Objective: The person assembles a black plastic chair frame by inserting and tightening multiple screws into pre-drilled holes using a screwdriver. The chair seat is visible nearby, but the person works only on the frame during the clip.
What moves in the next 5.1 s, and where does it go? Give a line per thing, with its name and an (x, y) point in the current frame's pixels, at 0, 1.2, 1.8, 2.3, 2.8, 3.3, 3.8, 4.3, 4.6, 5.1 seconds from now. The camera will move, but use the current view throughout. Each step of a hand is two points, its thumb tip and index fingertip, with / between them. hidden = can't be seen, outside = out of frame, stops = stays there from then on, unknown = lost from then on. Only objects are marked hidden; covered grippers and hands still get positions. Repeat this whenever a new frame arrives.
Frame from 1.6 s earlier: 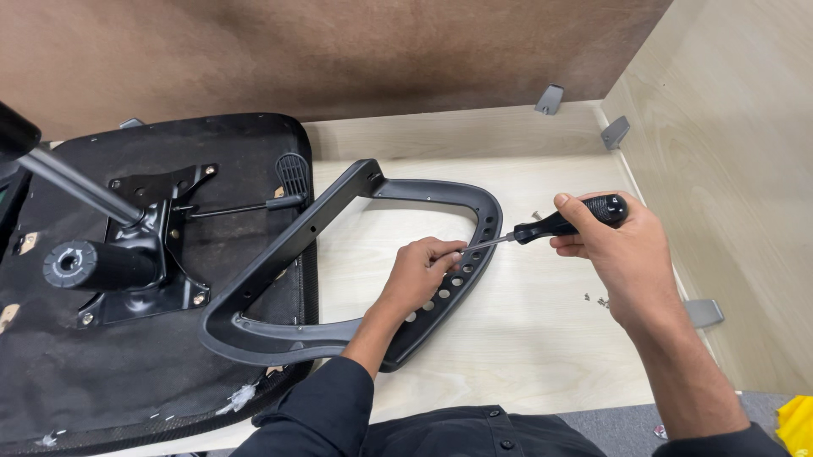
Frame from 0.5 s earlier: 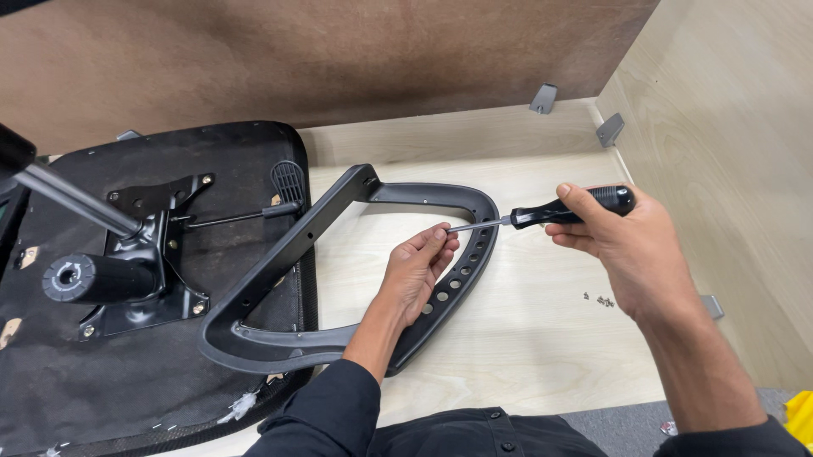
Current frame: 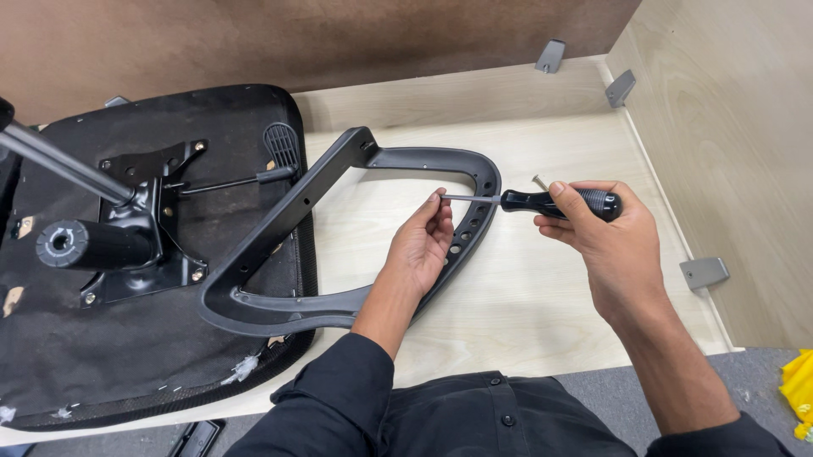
black-handled screwdriver: (544, 203) (506, 213) (492, 207) (487, 214) (490, 222) (510, 211) (517, 211) stops
left hand: (435, 195)/(445, 193) (441, 250)/(446, 254) (445, 249)/(449, 251) (445, 248)/(448, 254) (443, 249)/(449, 254) (442, 248)/(449, 249) (448, 249)/(451, 248) (448, 249)/(450, 256) (447, 248)/(451, 251) (448, 231)/(446, 243)
right hand: (560, 189)/(564, 191) (497, 203)/(512, 193) (480, 202)/(498, 190) (467, 220)/(483, 202) (471, 230)/(487, 212) (508, 196)/(528, 194) (523, 187)/(540, 195) (527, 185)/(542, 197) (528, 186)/(542, 200) (527, 182)/(542, 191)

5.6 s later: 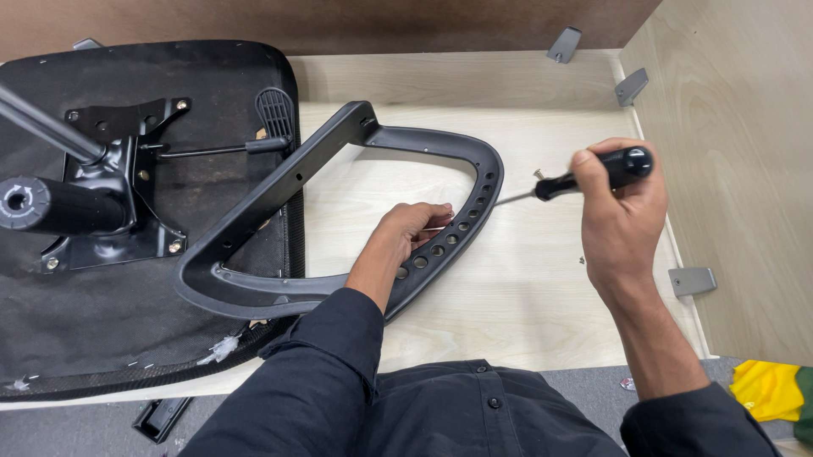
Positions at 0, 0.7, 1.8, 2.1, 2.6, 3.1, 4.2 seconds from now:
black-handled screwdriver: (578, 182) (464, 210) (454, 215) (447, 210) (452, 201) (451, 198) (465, 200)
left hand: (450, 210)/(450, 220) (448, 208)/(447, 217) (445, 231)/(452, 231) (445, 236)/(452, 232) (446, 229)/(451, 231) (445, 227)/(449, 232) (450, 232)/(448, 241)
right hand: (581, 152)/(588, 154) (449, 218)/(458, 211) (453, 229)/(452, 217) (456, 226)/(453, 216) (459, 227)/(452, 210) (455, 231)/(454, 209) (456, 233)/(466, 215)

